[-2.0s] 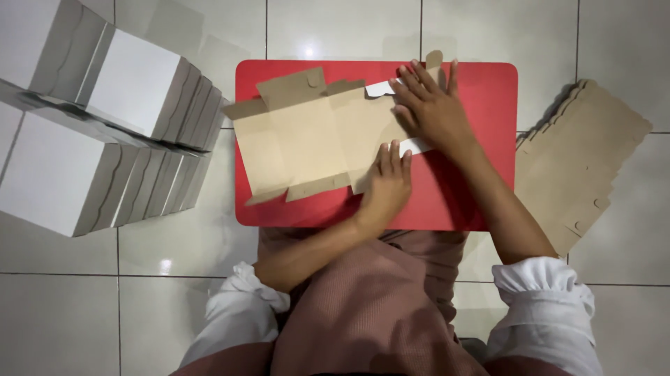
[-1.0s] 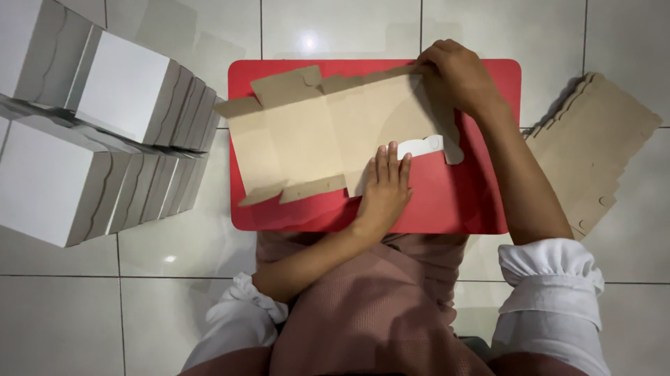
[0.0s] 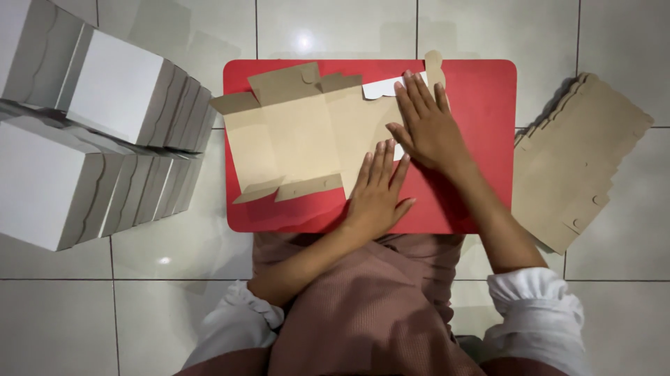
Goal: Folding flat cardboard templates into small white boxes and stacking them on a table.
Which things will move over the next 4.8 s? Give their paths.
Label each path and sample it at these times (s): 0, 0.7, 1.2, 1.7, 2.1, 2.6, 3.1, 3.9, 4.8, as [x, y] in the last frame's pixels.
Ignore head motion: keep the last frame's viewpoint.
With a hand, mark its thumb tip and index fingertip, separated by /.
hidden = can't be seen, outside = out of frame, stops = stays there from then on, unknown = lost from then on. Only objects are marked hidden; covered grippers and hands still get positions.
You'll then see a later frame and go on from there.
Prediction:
white and brown cardboard box template: [330, 134] [319, 124] [318, 150] [313, 155] [316, 154] [362, 137] [373, 138] [360, 140] [355, 183]
left hand: [415, 196]/[404, 151] [347, 190]/[366, 160] [382, 183]/[391, 177] [399, 180]/[403, 173] [431, 175]/[420, 171] [444, 158]/[445, 146] [426, 184]/[426, 174] [417, 193]/[420, 184] [283, 222]/[280, 228]
right hand: [390, 123]/[400, 82] [445, 140]/[448, 130] [444, 157]/[446, 141] [420, 165]/[433, 146] [417, 183]/[452, 161] [452, 171]/[461, 166] [440, 185]/[448, 191] [418, 182]/[436, 191] [439, 196]/[401, 187]

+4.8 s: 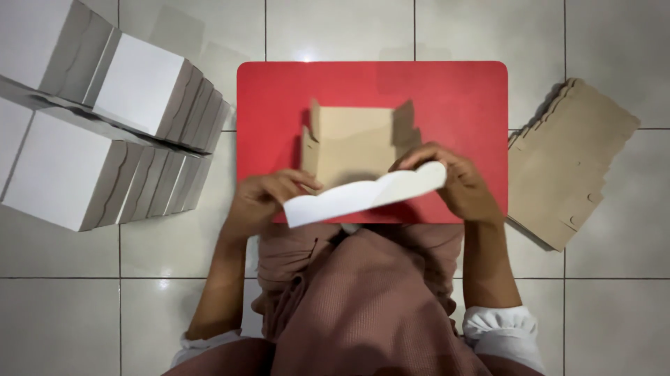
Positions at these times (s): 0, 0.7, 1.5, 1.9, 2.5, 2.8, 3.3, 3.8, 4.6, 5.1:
white and brown cardboard box template: [361, 162] [341, 151] [359, 155] [361, 148] [361, 145] [355, 135] [348, 128] [349, 127] [345, 126] [336, 131]
left hand: [295, 202]/[292, 208] [372, 192]/[365, 160] [369, 210]/[368, 187] [373, 218]/[379, 178] [379, 227]/[370, 152] [367, 223]/[377, 169] [354, 183]/[359, 160] [378, 184]/[378, 164] [359, 186]/[357, 174] [363, 177]/[363, 165]
right hand: [441, 168]/[406, 165] [382, 193]/[382, 183] [383, 200]/[389, 200] [384, 191]/[391, 192] [376, 195]/[375, 186] [382, 202]/[393, 190] [372, 207]/[371, 198] [421, 150]/[429, 145] [432, 106]/[436, 108] [385, 163]/[390, 163]

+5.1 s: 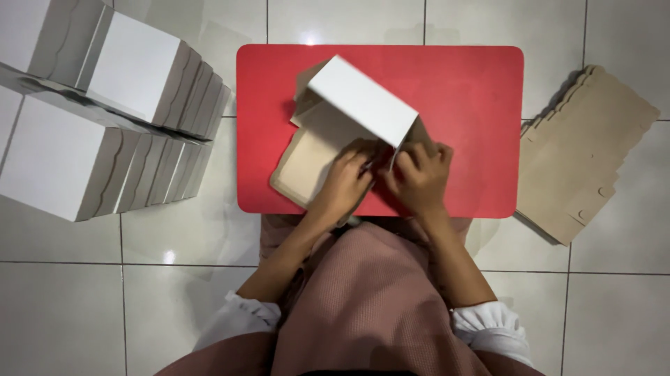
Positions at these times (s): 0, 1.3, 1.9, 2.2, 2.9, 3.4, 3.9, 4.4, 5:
white and brown cardboard box template: [348, 125] [331, 123] [332, 121] [333, 122] [334, 125] [335, 121] [330, 119] [336, 122] [367, 132]
left hand: [371, 174]/[373, 162] [363, 154]/[363, 155] [365, 156]/[370, 142] [365, 161]/[371, 144] [367, 180]/[376, 146] [360, 171]/[364, 159] [361, 164]/[360, 158] [367, 170]/[365, 168] [381, 169]/[373, 177]
right hand: [395, 162]/[401, 163] [398, 164]/[405, 155] [384, 156]/[388, 160] [382, 157]/[384, 160] [368, 161]/[385, 151] [380, 158]/[387, 156] [378, 166]/[380, 163] [374, 169]/[375, 164] [473, 164]/[446, 123]

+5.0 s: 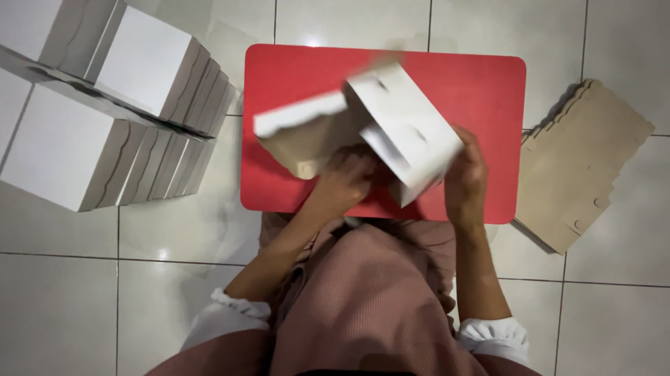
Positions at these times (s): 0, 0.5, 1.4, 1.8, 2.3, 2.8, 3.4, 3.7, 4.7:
white and brown cardboard box template: [364, 134] [377, 159] [392, 164] [381, 165] [376, 163] [385, 172] stops
left hand: [379, 171]/[371, 179] [365, 185]/[371, 175] [383, 146]/[388, 146] [400, 167]/[385, 147] [390, 161]/[385, 154] [393, 182]/[394, 169] [395, 185]/[395, 173] [397, 188]/[397, 173] [394, 183]/[388, 166]
right hand: [472, 167]/[444, 125] [389, 194]/[420, 141] [488, 156]/[479, 142] [414, 183]/[412, 155] [390, 173]/[412, 150] [414, 160]/[415, 155] [413, 166]/[415, 162] [411, 169]/[412, 164] [404, 168]/[404, 163]

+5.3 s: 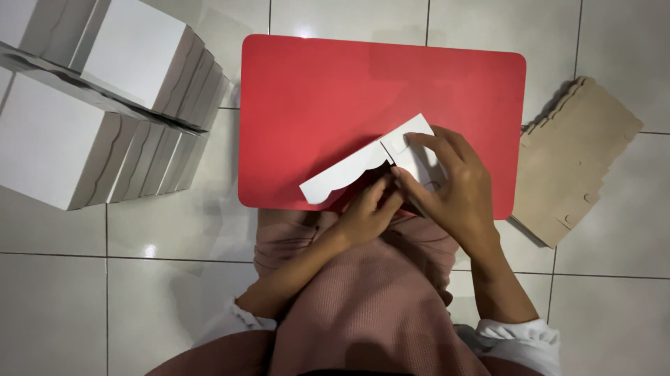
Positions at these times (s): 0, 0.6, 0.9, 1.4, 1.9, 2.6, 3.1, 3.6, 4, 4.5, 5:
white and brown cardboard box template: [382, 162] [379, 167] [376, 155] [379, 152] [382, 143] [380, 138] [381, 129] [397, 169] [409, 183] [398, 157] [399, 148]
left hand: [397, 198]/[407, 193] [394, 186]/[401, 191] [390, 169]/[393, 176] [403, 170]/[393, 168] [400, 168]/[398, 158] [401, 166]/[401, 154] [395, 165]/[393, 140] [293, 139]/[296, 109] [391, 186]/[383, 137] [386, 163]/[373, 107] [393, 159]/[373, 105]
right hand: [397, 169]/[410, 136] [397, 177]/[408, 142] [412, 180]/[436, 165] [424, 170]/[432, 174] [421, 160]/[427, 169] [413, 162]/[423, 171] [406, 171]/[417, 154] [482, 133]/[474, 140] [428, 143]/[442, 135] [392, 229]/[393, 172] [394, 219]/[409, 142]

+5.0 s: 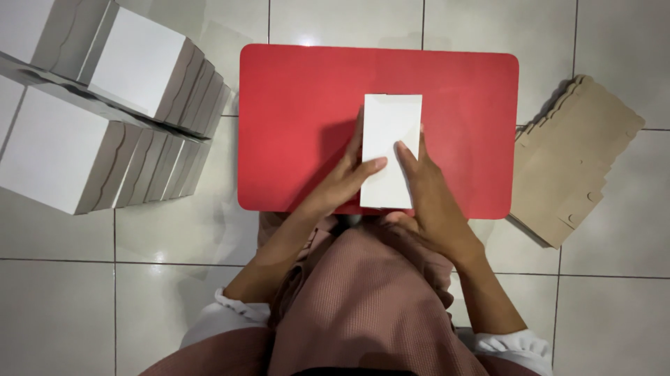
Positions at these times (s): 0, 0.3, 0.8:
white and brown cardboard box template: [390, 151] [378, 131] [364, 141]
left hand: [384, 162]/[365, 110] [392, 180]/[374, 105] [348, 192]/[321, 149]
right hand: [386, 221]/[399, 145] [425, 173]/[436, 128] [414, 139]/[408, 120]

